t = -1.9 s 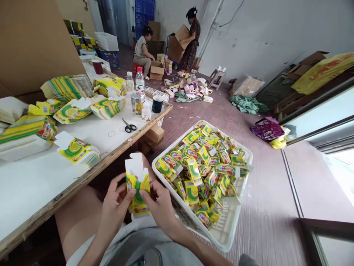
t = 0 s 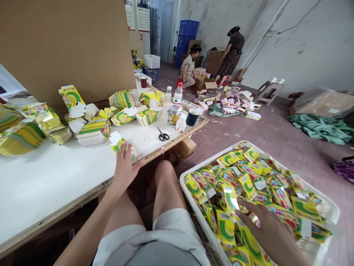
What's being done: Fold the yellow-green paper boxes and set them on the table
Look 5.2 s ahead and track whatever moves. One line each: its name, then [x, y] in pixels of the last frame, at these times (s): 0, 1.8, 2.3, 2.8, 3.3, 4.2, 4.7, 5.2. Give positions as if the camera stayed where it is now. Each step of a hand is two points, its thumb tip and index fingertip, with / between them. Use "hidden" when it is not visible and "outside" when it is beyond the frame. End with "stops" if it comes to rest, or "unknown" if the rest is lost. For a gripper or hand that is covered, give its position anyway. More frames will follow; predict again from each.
yellow-green paper box: [119, 146] hidden hidden [150, 209] [152, 209] hidden hidden hidden
yellow-green paper box: hidden [125, 149] [125, 149] [125, 149] [125, 149] [125, 149] [135, 160] [148, 194]

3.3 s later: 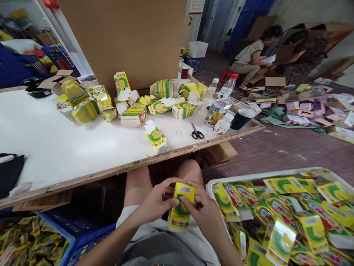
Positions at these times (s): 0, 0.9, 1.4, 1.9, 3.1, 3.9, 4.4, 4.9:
yellow-green paper box: [157, 137] [157, 137] [166, 151] [177, 188] [185, 207] [186, 204] outside outside
left hand: [184, 202]/[185, 184] [166, 149]/[162, 135] [163, 168]/[171, 161] [173, 190]/[185, 177] [182, 212]/[180, 182] [187, 204]/[188, 184] [194, 181]/[191, 162] [160, 149]/[160, 143]

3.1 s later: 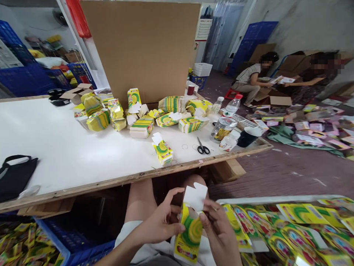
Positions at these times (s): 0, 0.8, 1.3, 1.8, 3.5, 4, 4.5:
yellow-green paper box: [191, 228] [197, 226] outside outside stops
yellow-green paper box: [162, 150] [162, 150] [162, 150] [164, 149] [199, 221] [194, 223] [189, 226]
left hand: [189, 233]/[187, 199] [194, 224]/[195, 202] [201, 199]/[198, 178] [167, 162]/[166, 156] [202, 228]/[197, 199] unknown
right hand: [201, 212]/[197, 207] [199, 217]/[200, 202] outside [265, 252]/[258, 244] [209, 221]/[211, 206] unknown

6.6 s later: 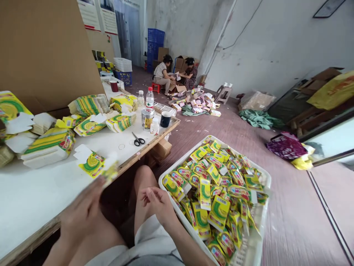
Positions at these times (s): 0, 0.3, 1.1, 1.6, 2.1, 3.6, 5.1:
yellow-green paper box: [109, 173] [135, 183] [125, 198] [130, 197] [137, 209] [163, 209] hidden
yellow-green paper box: [91, 163] [91, 163] [91, 163] [91, 163] [91, 163] [91, 163] [125, 215]
left hand: [99, 193]/[105, 178] [130, 215]/[138, 202] [125, 201]/[131, 192] [128, 198]/[115, 185] [132, 215]/[135, 199] [158, 204]/[157, 183] [121, 211]/[135, 192]
right hand: [146, 187]/[138, 192] [143, 186]/[142, 190] [131, 203]/[133, 197] [136, 198]/[139, 201] [141, 199]/[138, 204] [166, 194]/[161, 187] [130, 206]/[132, 203]

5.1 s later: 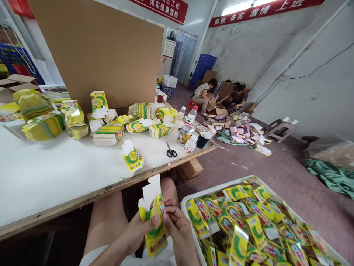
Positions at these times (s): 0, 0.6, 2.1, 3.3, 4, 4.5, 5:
yellow-green paper box: [154, 220] [161, 219] [169, 233] [167, 226] hidden hidden hidden
yellow-green paper box: [132, 158] [132, 158] [132, 158] [132, 158] [132, 158] [150, 163] [163, 206]
left hand: [157, 214]/[167, 202] [160, 231]/[169, 205] [170, 233]/[168, 204] [170, 223]/[169, 201] [139, 169]/[136, 158] [140, 186]/[152, 176] [158, 202]/[168, 188]
right hand: [162, 214]/[161, 212] [168, 210]/[166, 210] [176, 212]/[175, 223] [172, 216]/[171, 203] [216, 235]/[213, 229] [181, 200]/[173, 197] [172, 208]/[171, 205]

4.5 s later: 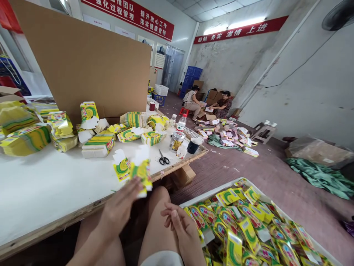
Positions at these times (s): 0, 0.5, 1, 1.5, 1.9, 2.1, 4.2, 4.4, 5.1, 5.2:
yellow-green paper box: [141, 173] [154, 218] [155, 214] [162, 218] [163, 237] [163, 236] hidden hidden hidden hidden
yellow-green paper box: [122, 168] [122, 168] [122, 168] [122, 168] [122, 168] [122, 168] [122, 166] [122, 168] [151, 210] [150, 212]
left hand: [130, 198]/[142, 186] [149, 214]/[159, 198] [156, 215]/[162, 211] [157, 219]/[155, 195] [160, 241]/[162, 213] [161, 238]/[161, 203] [124, 178]/[126, 172] [122, 183]/[129, 176] [150, 213]/[160, 204] [150, 211]/[159, 204]
right hand: [172, 209]/[165, 206] [164, 218]/[163, 215] [159, 224]/[159, 219] [168, 221]/[174, 202] [172, 222]/[168, 226] [176, 217]/[173, 210] unknown

